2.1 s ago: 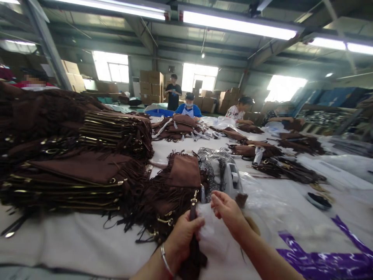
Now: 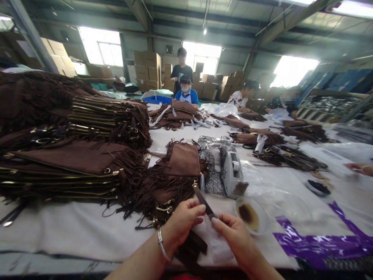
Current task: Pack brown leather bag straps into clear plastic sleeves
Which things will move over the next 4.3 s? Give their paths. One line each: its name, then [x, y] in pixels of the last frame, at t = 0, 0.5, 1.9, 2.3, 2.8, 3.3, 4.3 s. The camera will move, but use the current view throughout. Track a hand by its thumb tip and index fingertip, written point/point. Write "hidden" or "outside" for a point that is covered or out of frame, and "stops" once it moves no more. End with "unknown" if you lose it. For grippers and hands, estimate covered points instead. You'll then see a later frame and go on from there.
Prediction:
brown fringed bag with strap: [183, 163] [182, 161] [181, 166] [183, 169] [185, 170] [187, 171] [189, 172]
clear plastic sleeve: [218, 241] [227, 257] [211, 223] [217, 231] [214, 228] [216, 235] [223, 236]
left hand: [206, 205]/[207, 206] [202, 180]/[203, 180] [198, 185]/[202, 187] [198, 178]/[199, 181] [201, 180]/[202, 183] [204, 182]/[201, 190] [210, 189]/[206, 196]
right hand: [212, 221]/[210, 226] [216, 227]/[216, 240] [200, 191]/[201, 199] [206, 204]/[205, 213] [207, 197]/[205, 207] [210, 205]/[209, 216] [211, 203]/[211, 212]

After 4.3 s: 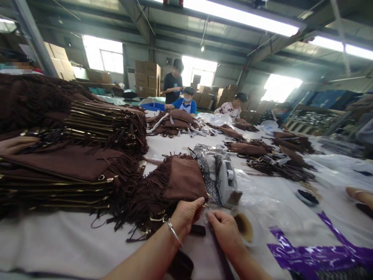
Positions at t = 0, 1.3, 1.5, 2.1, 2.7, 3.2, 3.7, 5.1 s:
clear plastic sleeve: [219, 248] [210, 241] [212, 241] [210, 241] [211, 241] [204, 237] [200, 230] [192, 236]
left hand: [206, 199]/[202, 205] [198, 206]/[200, 204] [198, 206]/[202, 206] [196, 204]/[199, 200] [195, 210]/[196, 205] [213, 215]/[211, 224] [214, 231]/[210, 235] [200, 207]/[203, 221]
right hand: [207, 213]/[206, 223] [203, 202]/[204, 210] [204, 201]/[205, 211] [203, 208]/[200, 215] [202, 208]/[200, 215] [199, 196]/[198, 200] [202, 184]/[205, 186] [198, 194]/[199, 201]

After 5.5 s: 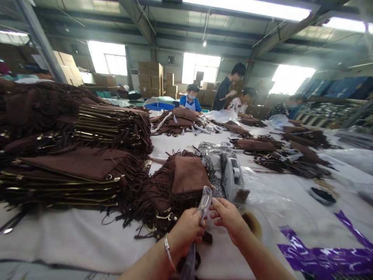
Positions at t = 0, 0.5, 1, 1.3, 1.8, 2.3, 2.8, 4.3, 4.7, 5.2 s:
clear plastic sleeve: [196, 232] [199, 223] [197, 218] [198, 216] [200, 208] [200, 207] [200, 207] [195, 220] [188, 251] [193, 251]
left hand: [205, 209]/[207, 217] [205, 213]/[206, 222] [204, 211]/[203, 223] [202, 212]/[203, 223] [200, 212]/[198, 224] unknown
right hand: [210, 199]/[209, 204] [207, 209]/[212, 217] [204, 209]/[204, 218] [205, 211]/[205, 218] [241, 184]/[238, 183] [245, 183]/[244, 186] [249, 198]/[249, 204] [202, 223]/[199, 227] [199, 225]/[196, 222] [199, 227]/[200, 226]

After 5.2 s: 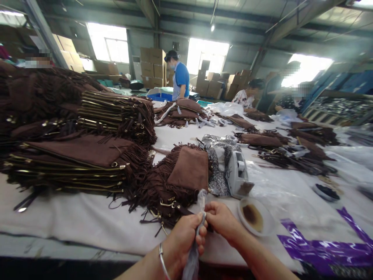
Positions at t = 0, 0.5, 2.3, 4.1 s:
clear plastic sleeve: [196, 237] [210, 234] [217, 219] [221, 236]
left hand: [202, 212]/[207, 223] [208, 213]/[206, 226] [214, 218]/[209, 222] [208, 213]/[209, 220]
right hand: [202, 215]/[203, 215] [215, 209]/[213, 216] [214, 208]/[210, 220] unknown

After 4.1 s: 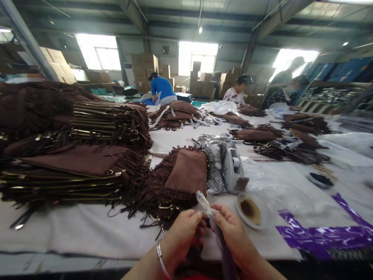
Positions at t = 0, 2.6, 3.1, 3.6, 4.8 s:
brown fringed bag with strap: [186, 173] hidden [183, 110] stops
brown fringed bag with strap: hidden [198, 152] [198, 152] [175, 174] [177, 179]

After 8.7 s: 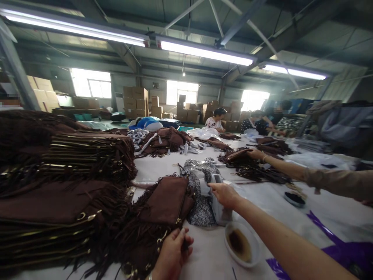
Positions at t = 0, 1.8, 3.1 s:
clear plastic sleeve: hidden [250, 209] [195, 252]
left hand: [187, 229]/[186, 230] [191, 228]/[187, 227] [185, 230]/[188, 239]
right hand: [214, 191]/[209, 187] [265, 215]/[261, 219] [198, 234]/[204, 245]

